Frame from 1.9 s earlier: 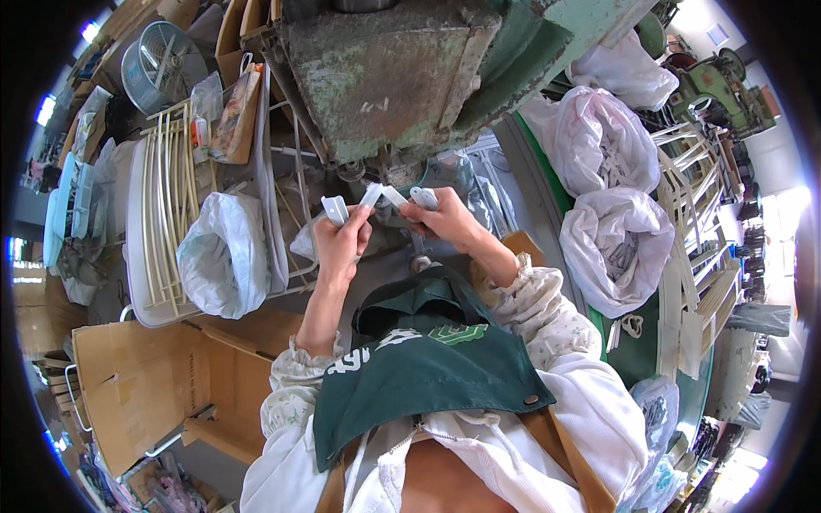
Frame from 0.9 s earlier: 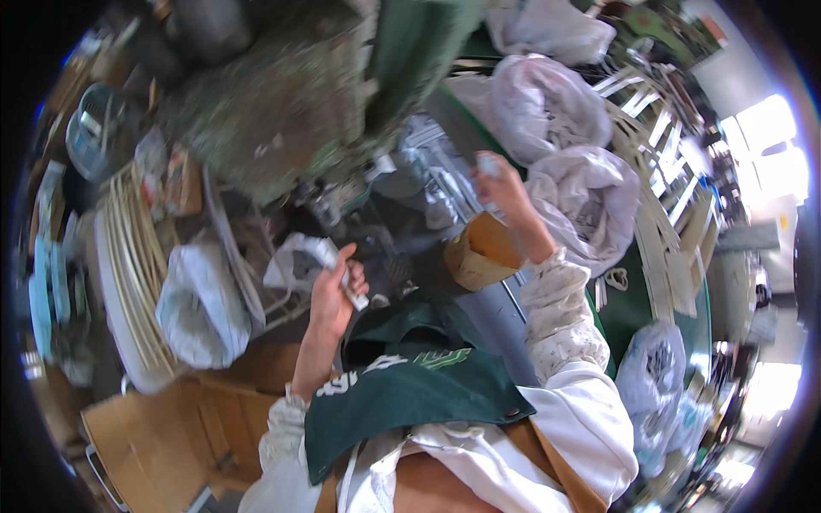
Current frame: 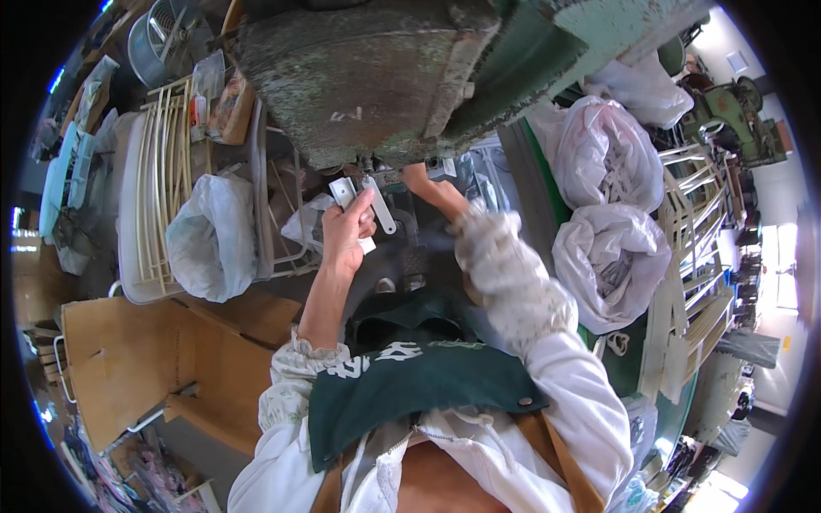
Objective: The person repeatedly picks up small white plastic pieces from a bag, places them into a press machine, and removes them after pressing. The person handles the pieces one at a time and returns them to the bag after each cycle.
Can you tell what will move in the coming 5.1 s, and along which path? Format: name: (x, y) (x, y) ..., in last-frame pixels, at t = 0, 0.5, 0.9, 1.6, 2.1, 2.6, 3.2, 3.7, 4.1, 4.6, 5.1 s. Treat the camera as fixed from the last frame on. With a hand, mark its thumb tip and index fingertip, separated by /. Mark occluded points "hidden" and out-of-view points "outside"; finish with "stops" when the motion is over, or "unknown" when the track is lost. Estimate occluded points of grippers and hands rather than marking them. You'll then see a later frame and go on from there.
bunch of white flat strips: (351, 213) (326, 237) (333, 232) (346, 221) (316, 226) (311, 218) (304, 216) (307, 273) (335, 241) (348, 234) (347, 232)
bunch of white flat strips: hidden hidden hidden hidden hidden (405, 205) (411, 205) (546, 191) (403, 188) (411, 190) (417, 192)
white flat strip: hidden hidden (331, 207) (350, 200) (349, 202) (350, 199) (349, 199) hidden hidden hidden hidden
left hand: (363, 197)/(367, 200) (325, 224)/(340, 221) (330, 217)/(346, 223) (355, 210)/(351, 232) (341, 212)/(348, 217) (344, 209)/(345, 217) (336, 215)/(338, 219) (305, 259)/(317, 239) (336, 224)/(349, 211) (345, 218)/(357, 206) (345, 215)/(355, 199)
right hand: (398, 170)/(398, 164) (385, 165)/(384, 157) (388, 171)/(381, 167) (380, 174)/(392, 187) (378, 172)/(380, 173) (381, 213)/(383, 225) (392, 208)/(390, 216) (551, 163)/(551, 158) (375, 183)/(379, 194) (405, 166)/(404, 158) (394, 167)/(390, 156)

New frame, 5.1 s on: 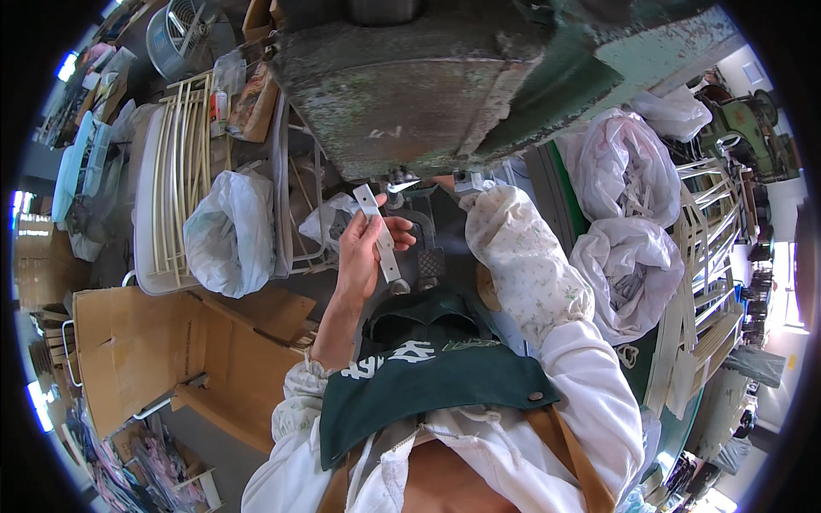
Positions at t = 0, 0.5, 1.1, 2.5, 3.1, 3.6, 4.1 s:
bunch of white flat strips: (377, 231) (372, 232) (355, 257) hidden (397, 308) (377, 240) (372, 236)
bunch of white flat strips: (449, 196) (454, 198) hidden (439, 203) (461, 203) (428, 209) hidden
white flat strip: (403, 186) (418, 200) (397, 219) (406, 203) hidden hidden hidden
left hand: (376, 214)/(386, 198) (366, 209)/(380, 213) (362, 224)/(363, 212) (376, 196)/(377, 212) (396, 288)/(410, 282) (375, 220)/(388, 211) (367, 223)/(381, 220)
right hand: (425, 168)/(421, 156) (451, 195)/(449, 189) (394, 180)/(402, 166) (413, 209)/(414, 222) (462, 197)/(459, 181) (425, 199)/(423, 203) (414, 166)/(413, 156)

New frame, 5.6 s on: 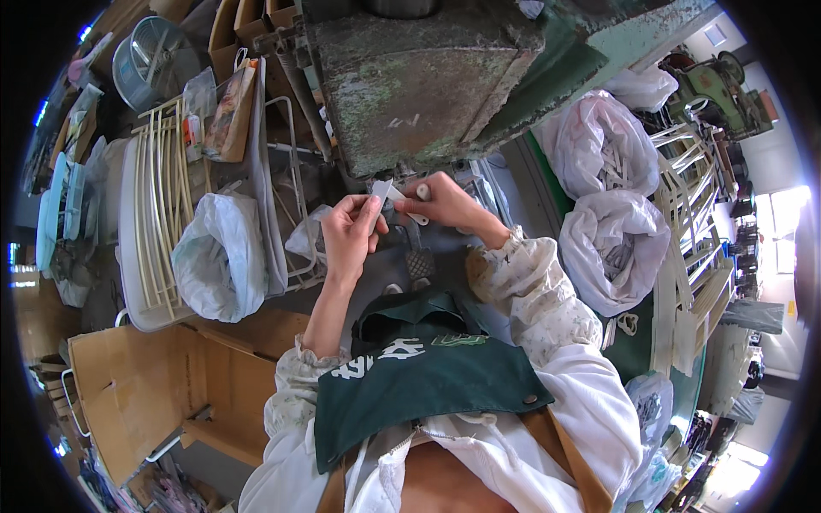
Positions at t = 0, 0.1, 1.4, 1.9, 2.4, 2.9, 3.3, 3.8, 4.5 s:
left hand: (373, 200)/(378, 206) (377, 201)/(379, 207) (393, 220)/(409, 223) (388, 201)/(400, 203) (393, 198)/(403, 199) (260, 281)/(254, 279) (245, 269)/(237, 260) (254, 260)/(249, 253) (232, 256)/(220, 252)
right hand: (399, 199)/(405, 204) (399, 207)/(407, 216) (594, 158)/(601, 149) (405, 191)/(404, 185) (407, 187)/(402, 197) (416, 198)/(422, 204) (422, 170)/(426, 163) (412, 170)/(415, 162) (415, 175)/(416, 167)

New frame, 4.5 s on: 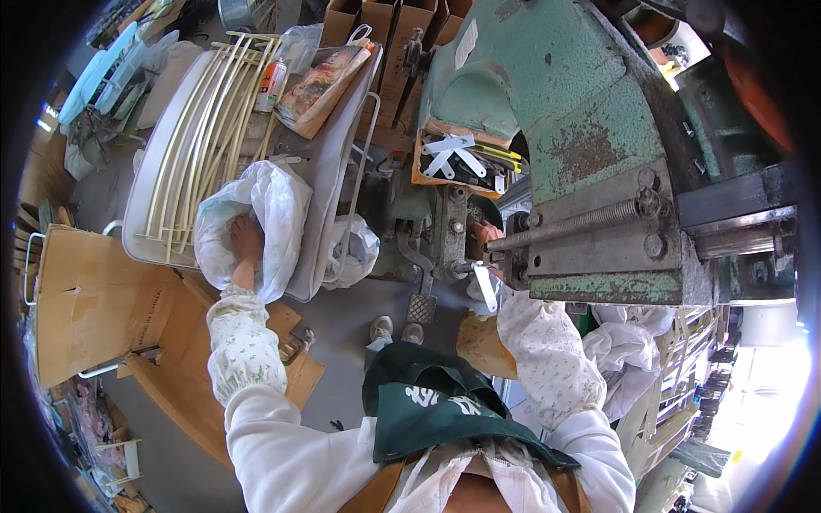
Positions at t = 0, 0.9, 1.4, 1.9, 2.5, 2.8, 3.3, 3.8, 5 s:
bunch of white flat strips: hidden hidden hidden hidden (502, 278) (498, 288) (506, 294) (538, 327) hidden
white flat strip: (486, 287) (486, 287) (486, 287) (486, 287) (486, 283) (484, 283) (487, 283) (549, 277) hidden
bunch of white flat strips: hidden (248, 256) (434, 412) (412, 328) (434, 296) (421, 291) (417, 293) (398, 324) (411, 341)
white flat strip: hidden hidden hidden (424, 319) (464, 273) (459, 270) (458, 271) hidden hidden
left hand: (254, 226)/(244, 215) (237, 232)/(243, 239) (439, 420)/(446, 413) (423, 329)/(429, 326) (464, 275)/(470, 283) (453, 271)/(457, 284) (454, 280)/(451, 292) (429, 299)/(434, 305) (417, 314)/(439, 305)
right hand: (477, 241)/(481, 233) (478, 225)/(481, 215) (477, 230)/(477, 219) (477, 255)/(479, 243) (479, 282)/(481, 279) (481, 284)/(470, 295) (489, 289)/(476, 302) (543, 291)/(528, 292) (497, 261)/(491, 259)

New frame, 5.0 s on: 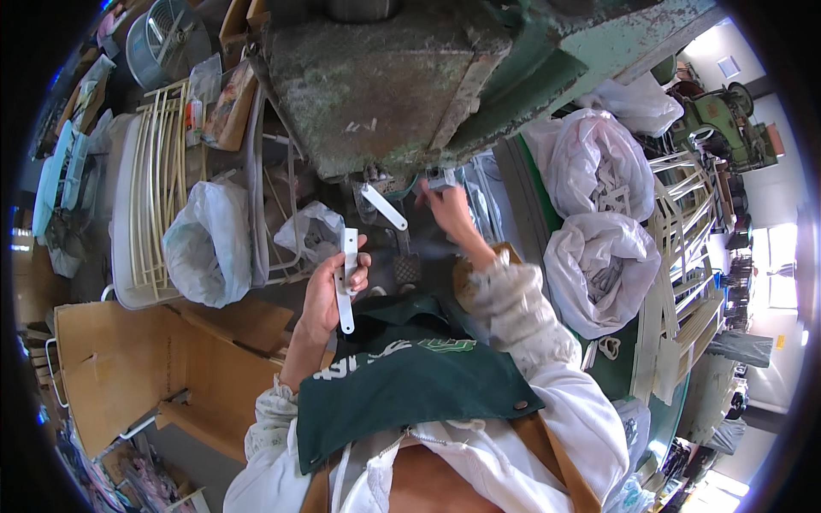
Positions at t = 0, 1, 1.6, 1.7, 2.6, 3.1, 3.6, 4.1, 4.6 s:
bunch of white flat strips: hidden hidden (408, 191) (409, 193) (427, 204) (502, 182) hidden hidden hidden
bunch of white flat strips: (346, 282) (345, 256) (349, 260) (346, 260) (325, 270) (364, 319) (341, 246) (348, 228) (348, 208)
white flat strip: (350, 253) (349, 214) (365, 201) (364, 200) (361, 199) hidden hidden hidden hidden
left hand: (342, 254)/(365, 241) (347, 222)/(359, 211) (365, 206)/(379, 205) (365, 203)/(378, 207) (351, 208)/(365, 219) (364, 326)/(378, 310) (332, 239)/(353, 229) (344, 222)/(352, 211) (350, 212)/(353, 199)
right hand: (423, 186)/(421, 188) (397, 177)/(392, 160) (387, 212)/(392, 208) (384, 209)/(395, 219) (401, 208)/(399, 223) (502, 190)/(499, 160) (383, 195)/(374, 198) (392, 171)/(393, 163) (376, 183)/(377, 185)

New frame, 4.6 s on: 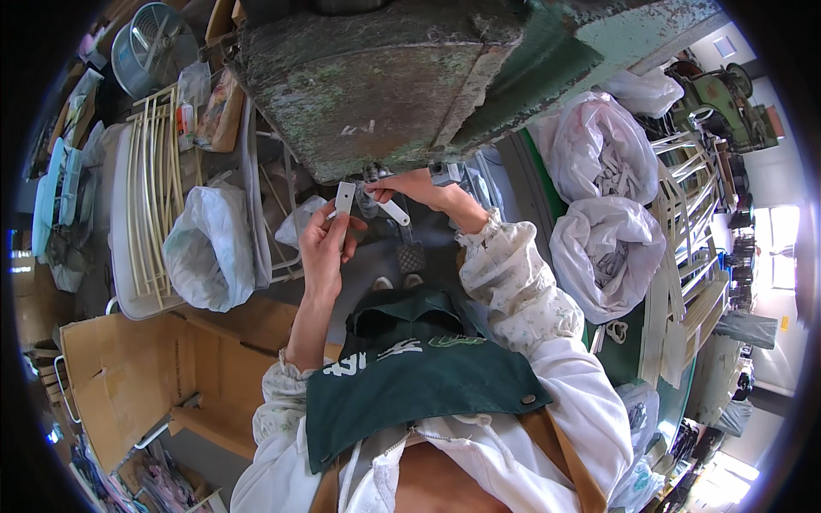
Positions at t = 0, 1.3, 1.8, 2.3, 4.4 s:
left hand: (345, 213)/(347, 199) (338, 200)/(346, 211) (347, 241)/(364, 242) (510, 267)/(515, 267) (479, 226)/(478, 220)
right hand: (369, 181)/(371, 183) (383, 209)/(385, 225) (614, 179)/(601, 180) (591, 261)/(590, 251) (497, 237)/(488, 252)

